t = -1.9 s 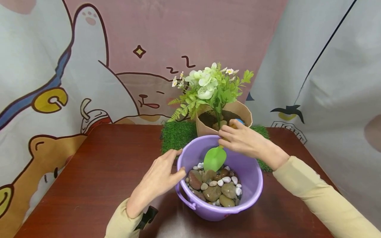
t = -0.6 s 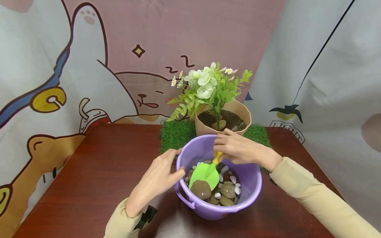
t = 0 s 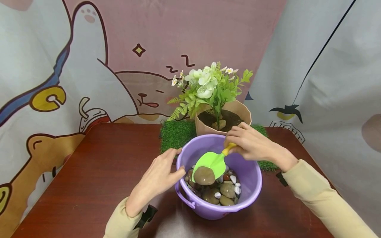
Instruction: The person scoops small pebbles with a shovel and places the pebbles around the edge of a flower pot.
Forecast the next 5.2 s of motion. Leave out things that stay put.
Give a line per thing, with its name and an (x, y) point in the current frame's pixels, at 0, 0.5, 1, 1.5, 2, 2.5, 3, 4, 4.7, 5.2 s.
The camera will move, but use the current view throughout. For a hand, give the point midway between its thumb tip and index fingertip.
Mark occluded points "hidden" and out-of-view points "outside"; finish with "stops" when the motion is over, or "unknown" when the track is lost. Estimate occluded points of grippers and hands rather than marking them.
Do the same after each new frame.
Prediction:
green toy shovel with yellow handle: (218, 159) (230, 146) (245, 135) (252, 126) (251, 120) (242, 116) (233, 115) (233, 107) (248, 112) (256, 123)
large olive-brown stone: (204, 175) (213, 157) (223, 139) (230, 124) (230, 116) hidden hidden (209, 119) stops
right hand: (231, 150) (247, 140) (261, 131) (269, 124) (268, 119) (257, 115) (246, 113) (247, 108) (267, 113) (278, 123)

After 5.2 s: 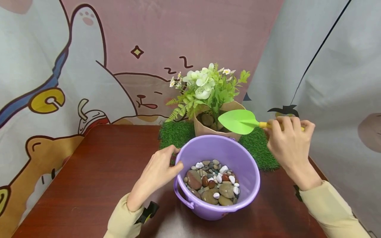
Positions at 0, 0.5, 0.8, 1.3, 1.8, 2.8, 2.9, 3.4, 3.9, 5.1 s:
green toy shovel with yellow handle: (254, 124) (230, 140) (223, 150) (215, 159) (214, 161) (219, 161) (219, 161) (218, 162) (219, 164) (223, 165)
right hand: (275, 123) (250, 136) (238, 145) (227, 153) (224, 155) (230, 154) (230, 154) (231, 154) (232, 155) (235, 153)

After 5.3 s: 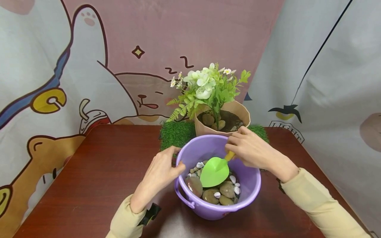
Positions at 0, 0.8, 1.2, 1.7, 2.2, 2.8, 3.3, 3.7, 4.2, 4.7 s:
green toy shovel with yellow handle: (222, 165) (218, 165) (216, 169) (216, 169) (215, 167) (216, 165) (223, 156) (234, 141) (242, 131) (237, 128)
large reddish-brown stone: (194, 186) (193, 183) (193, 184) (193, 184) (194, 182) (195, 180) (200, 165) (210, 144) (217, 129) (213, 123)
right hand: (235, 154) (230, 158) (228, 161) (227, 161) (227, 160) (229, 159) (237, 150) (250, 138) (259, 130) (254, 126)

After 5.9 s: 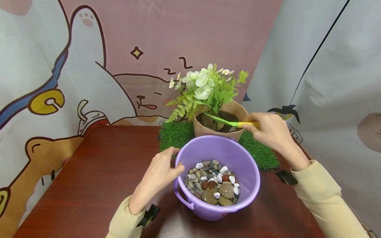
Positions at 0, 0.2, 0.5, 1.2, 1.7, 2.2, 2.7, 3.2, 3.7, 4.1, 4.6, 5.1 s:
green toy shovel with yellow handle: (232, 124) (234, 127) (235, 133) (231, 148) (230, 160) (225, 162) (225, 163) (222, 164) (217, 164) (219, 164) (219, 165) (222, 165)
right hand: (249, 125) (251, 128) (253, 133) (249, 145) (242, 154) (238, 157) (237, 156) (235, 159) (230, 156) (232, 157) (234, 159) (235, 160)

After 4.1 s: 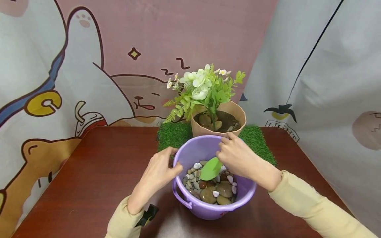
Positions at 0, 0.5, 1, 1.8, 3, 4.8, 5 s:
green toy shovel with yellow handle: (217, 164) (217, 164) (220, 165) (215, 168) (213, 169) (209, 170) (209, 170)
right hand: (230, 157) (232, 158) (232, 159) (230, 161) (230, 163) (220, 162) (221, 162)

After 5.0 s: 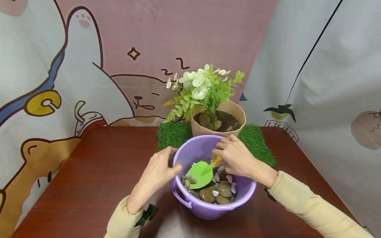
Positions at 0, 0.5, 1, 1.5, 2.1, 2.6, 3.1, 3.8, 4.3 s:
green toy shovel with yellow handle: (208, 169) (208, 167) (211, 165) (212, 166) (218, 164) (231, 147) (245, 132) (247, 121) (245, 118)
scoopful of small pebbles: (189, 180) (189, 181) (191, 181) (192, 182) (196, 179) (208, 157) (221, 134) (223, 122) hidden
right hand: (221, 161) (221, 160) (223, 158) (225, 158) (231, 156) (246, 144) (262, 129) (262, 118) (261, 114)

